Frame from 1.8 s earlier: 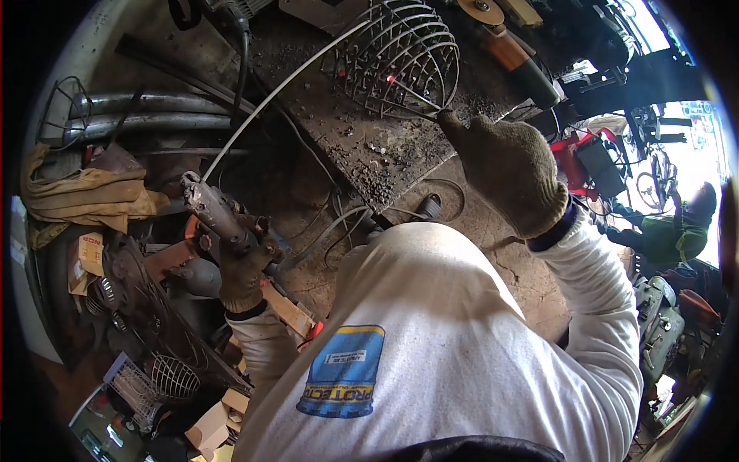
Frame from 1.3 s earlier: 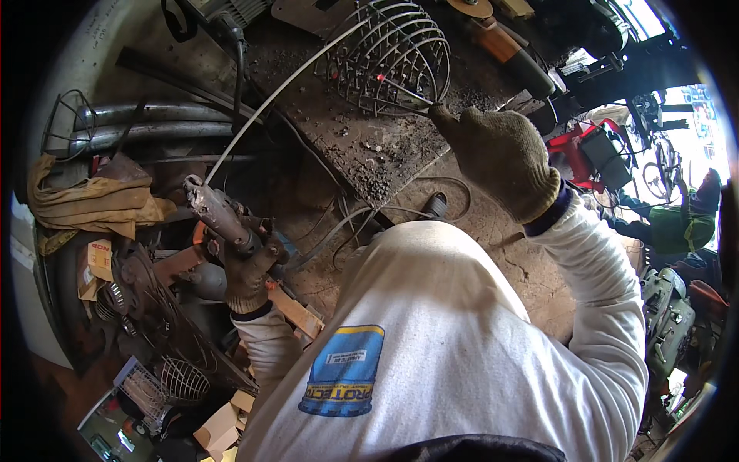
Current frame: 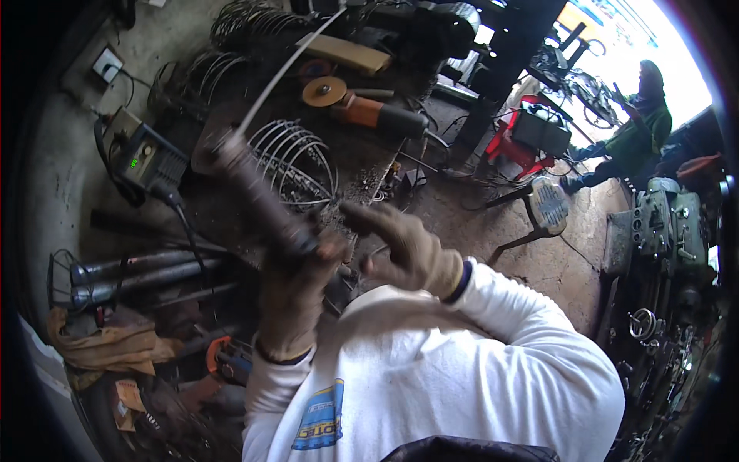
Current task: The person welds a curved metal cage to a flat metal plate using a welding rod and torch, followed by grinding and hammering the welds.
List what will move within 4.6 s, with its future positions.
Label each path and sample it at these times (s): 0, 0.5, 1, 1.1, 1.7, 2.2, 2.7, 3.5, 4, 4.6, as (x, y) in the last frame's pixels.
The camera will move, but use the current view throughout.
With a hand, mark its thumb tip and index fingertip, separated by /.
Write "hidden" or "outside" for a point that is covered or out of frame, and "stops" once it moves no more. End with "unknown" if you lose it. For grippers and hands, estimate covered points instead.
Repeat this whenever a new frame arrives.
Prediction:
welding electrode holder with rod: (263, 196) (520, 112) (504, 18) (494, 17) (477, 33) (473, 45) stops
metal-handled hammer: (369, 94) (369, 94) (369, 94) (369, 94) (369, 94) (369, 94) (369, 94) (333, 100) (317, 74) (404, 120)
left hand: (332, 238)/(326, 222) (527, 210)/(515, 167) (448, 191)/(435, 190) (421, 200)/(412, 201) (388, 223)/(379, 224) (419, 202)/(411, 197) (412, 204)/(396, 201) (392, 210)/(387, 208) (386, 228)/(376, 226) (252, 258)/(245, 256)
right hand: (363, 264)/(350, 208) (492, 166)/(494, 148) (496, 38)/(503, 39) (485, 33)/(493, 33) (459, 44)/(474, 47) (433, 101)/(429, 84) (385, 193)/(380, 187) (348, 101)/(339, 95) (346, 79)/(334, 69) (394, 127)/(381, 120)

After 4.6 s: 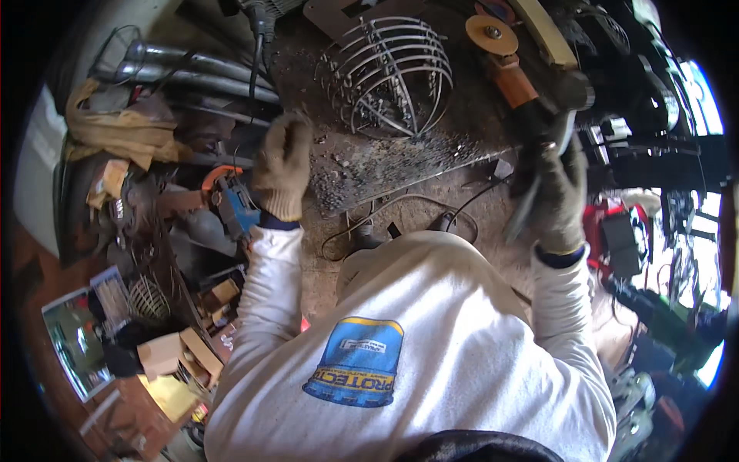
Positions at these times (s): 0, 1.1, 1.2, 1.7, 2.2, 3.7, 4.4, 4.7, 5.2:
metal-handled hammer: (557, 144) (393, 178) (386, 174) (392, 173) (395, 179) (392, 187) (281, 87) (289, 75) (303, 78)
left hand: (306, 130)/(301, 123) (336, 85)/(333, 67) (338, 84)/(335, 65) (341, 84)/(334, 68) (337, 86)/(334, 70) (327, 85)/(321, 68) (283, 131)/(283, 136) (296, 97)/(291, 101) (290, 90)/(268, 86)
right hand: (544, 142)/(537, 121) (377, 167)/(379, 160) (373, 170)/(377, 163) (381, 163)/(378, 161) (386, 167)/(386, 166) (380, 178)/(381, 173) (448, 137)/(464, 116) (526, 90)/(547, 77) (508, 104)/(514, 82)

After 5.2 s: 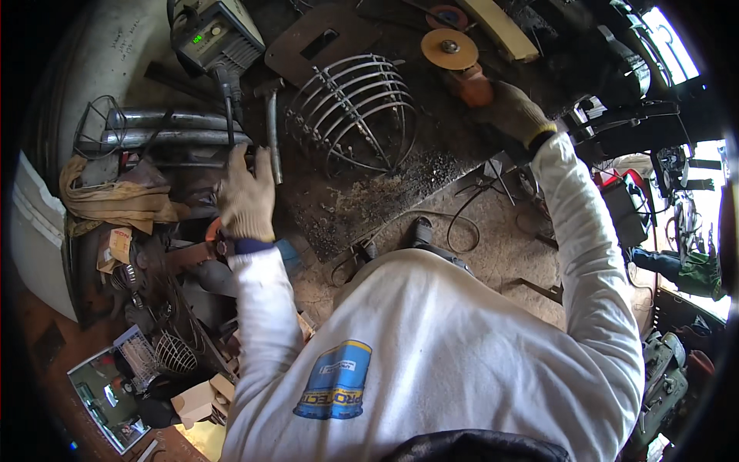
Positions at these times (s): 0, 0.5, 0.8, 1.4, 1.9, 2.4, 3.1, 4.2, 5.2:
orange and black angle grinder: (476, 90) (513, 163) (472, 247) (420, 242) (398, 248) (388, 244) (384, 237) (373, 235) (375, 235)
left hand: (264, 151)/(243, 149) (480, 277)/(466, 187) (404, 340)/(433, 275) (411, 323)/(412, 262) (415, 328)/(429, 319) (413, 326)/(421, 319) (412, 295)/(438, 294) (393, 313)/(419, 294) (396, 318)/(414, 301)
right hand: (474, 115)/(476, 89) (473, 180)/(495, 147) (473, 294)/(466, 214) (418, 259)/(433, 219) (357, 287)/(384, 240) (355, 279)/(376, 233) (342, 268)/(358, 232) stops

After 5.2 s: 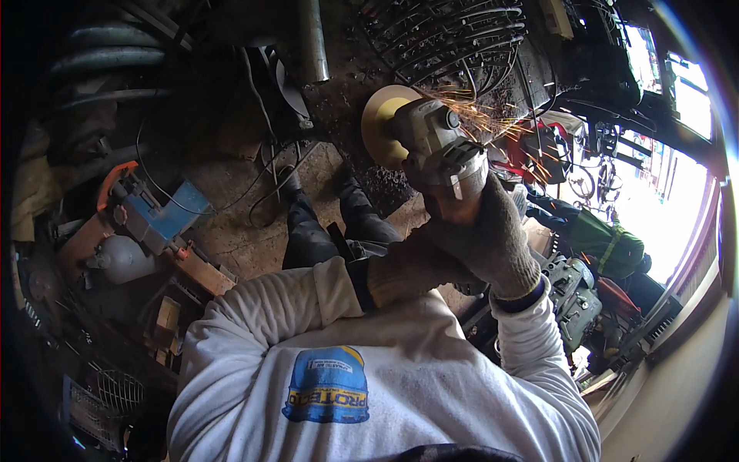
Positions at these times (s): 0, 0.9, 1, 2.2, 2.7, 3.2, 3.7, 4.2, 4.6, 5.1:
metal-handled hammer: (311, 30) (311, 30) (311, 30) (311, 30) (311, 30) (311, 30) (311, 30) (311, 30) outside (414, 25)
orange and black angle grinder: (450, 176) (450, 174) (449, 175) (443, 186) (527, 193) (569, 138) (541, 72) (521, 38) (521, 36) (558, 66)
left hand: (476, 272)/(482, 249) (476, 265)/(487, 239) (473, 265)/(486, 240) (461, 248)/(472, 230) (522, 293)/(514, 224) (535, 218)/(533, 175) (549, 149)/(528, 114) (492, 71)/(475, 32) (295, 39)/(251, 40) (408, 133)/(400, 99)
right hand: (432, 222)/(447, 168) (434, 209)/(440, 158) (434, 207)/(439, 158) (431, 229)/(446, 166) (509, 240)/(533, 178) (598, 175)/(574, 127) (551, 92)/(536, 82) (522, 67)/(526, 46) (521, 63)/(535, 46) (528, 131)/(535, 67)

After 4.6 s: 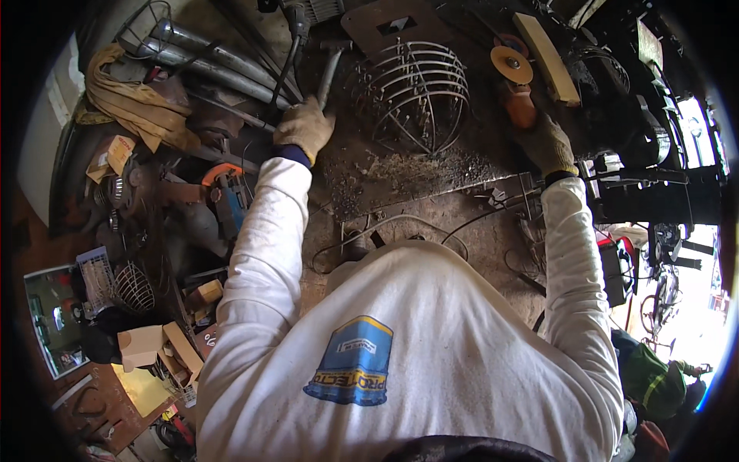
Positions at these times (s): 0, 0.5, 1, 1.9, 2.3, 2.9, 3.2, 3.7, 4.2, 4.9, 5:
metal-handled hammer: (327, 79) (360, 99) (403, 188) (370, 196) (370, 196) (375, 213) (405, 205) (373, 198) (377, 194) (364, 193) (371, 199)
left hand: (331, 113)/(311, 110) (367, 170)/(356, 145) (347, 74)/(348, 61) (361, 77)/(364, 73) (362, 78)/(367, 72) (353, 85)/(360, 72) (355, 78)/(359, 72) (357, 77)/(354, 70) (358, 75)/(359, 72) (358, 79)/(360, 74) (355, 73)/(357, 70)
right hand: (515, 133)/(533, 116) (381, 137)/(403, 100) (408, 201)/(419, 189) (376, 210)/(386, 202) (376, 210)/(388, 202) (369, 233)/(386, 217) (404, 204)/(394, 205) (386, 181)/(373, 177) (388, 183)/(373, 178) (387, 176)/(375, 170) (382, 183)/(367, 181)

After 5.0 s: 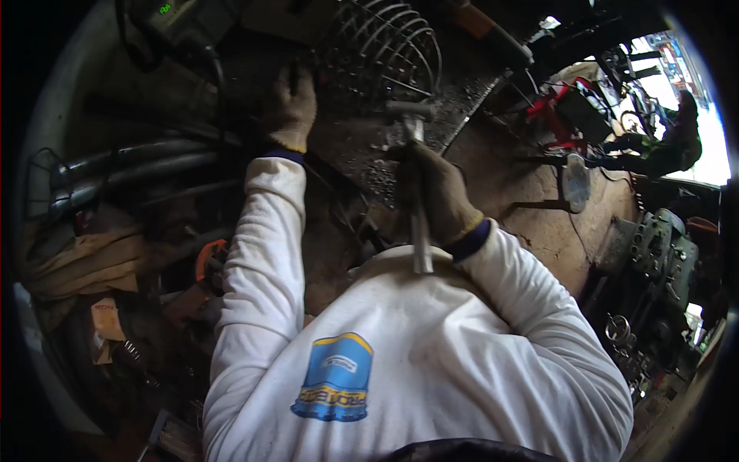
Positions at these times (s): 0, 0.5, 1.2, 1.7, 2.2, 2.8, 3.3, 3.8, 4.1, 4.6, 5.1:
metal-handled hammer: (416, 167) (494, 155) (513, 119) (504, 111) (502, 106) (527, 16) (290, 91) (273, 101) (278, 92) (283, 78) (290, 61)
left hand: (303, 59)/(294, 58) (296, 68)/(289, 63) (330, 137)/(318, 135) (350, 130)/(335, 132) (352, 127)/(337, 133) (538, 93)/(517, 69) (347, 135)/(333, 139) (302, 117)/(290, 140) (302, 113)/(278, 125) (337, 47)/(319, 42) (366, 62)/(346, 52)
right hand: (414, 146)/(397, 153) (482, 161)/(471, 164) (518, 135)/(513, 138) (521, 129)/(506, 122) (523, 125)/(511, 118) (528, 35)/(512, 12) (511, 70)/(502, 54) (497, 112)/(490, 98) (495, 120)/(489, 110) (496, 117)/(489, 105) (493, 114)/(486, 103)

